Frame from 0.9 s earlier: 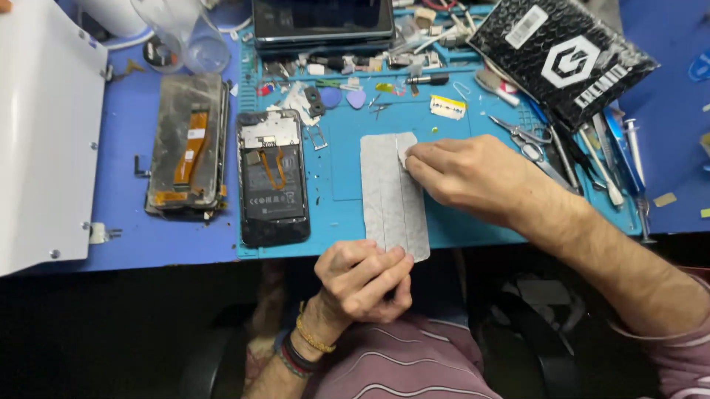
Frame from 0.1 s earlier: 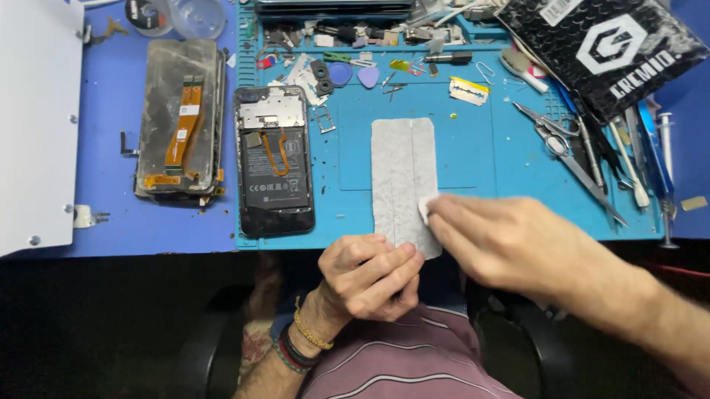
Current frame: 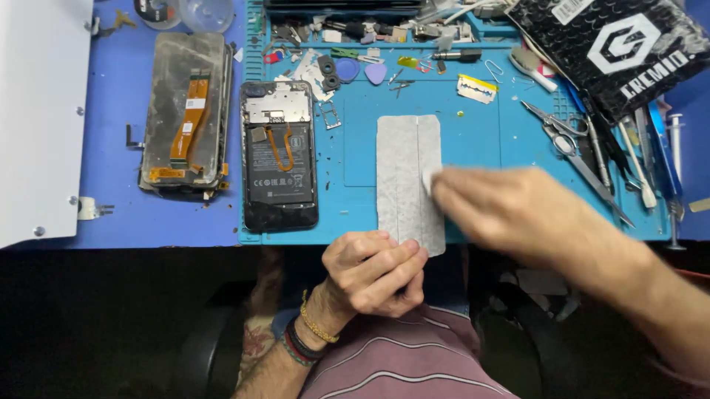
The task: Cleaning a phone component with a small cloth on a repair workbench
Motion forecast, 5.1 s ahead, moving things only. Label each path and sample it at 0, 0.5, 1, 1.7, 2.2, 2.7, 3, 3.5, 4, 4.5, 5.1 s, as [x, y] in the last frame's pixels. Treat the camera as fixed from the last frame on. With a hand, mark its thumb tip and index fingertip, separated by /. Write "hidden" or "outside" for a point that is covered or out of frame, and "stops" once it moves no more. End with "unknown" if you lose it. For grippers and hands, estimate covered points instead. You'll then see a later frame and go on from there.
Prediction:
small white cloth: [429, 181] [423, 154] [412, 143] [410, 124] [391, 213] [383, 129] [392, 129] [403, 235] [421, 164] [396, 224] [388, 229]
left hand: [414, 263]/[428, 256] [410, 265]/[423, 255] [412, 264]/[419, 255] [419, 269]/[426, 260] [422, 275]/[424, 264] [418, 271]/[424, 264] [418, 271]/[424, 262] [417, 269]/[412, 270] [413, 263]/[424, 257] [399, 261]/[421, 255] [403, 265]/[419, 259]
right hand: [470, 196]/[440, 186] [458, 168]/[435, 161] [444, 159]/[426, 156] [445, 144]/[423, 137] [418, 233]/[415, 233] [413, 153]/[389, 139] [420, 152]/[402, 138] [432, 261]/[418, 247] [451, 181]/[432, 167] [424, 236]/[414, 228] [418, 254]/[398, 241]

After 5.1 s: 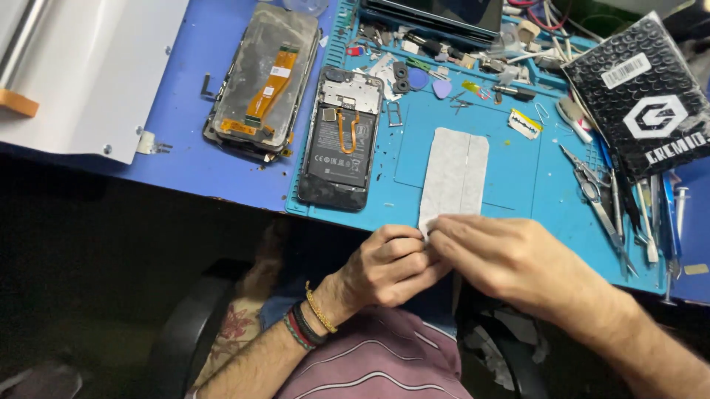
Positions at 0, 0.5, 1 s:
small white cloth: [428, 227] [436, 186] [430, 200]
right hand: [452, 256]/[436, 240] [456, 217]/[443, 195] [451, 229]/[436, 208]

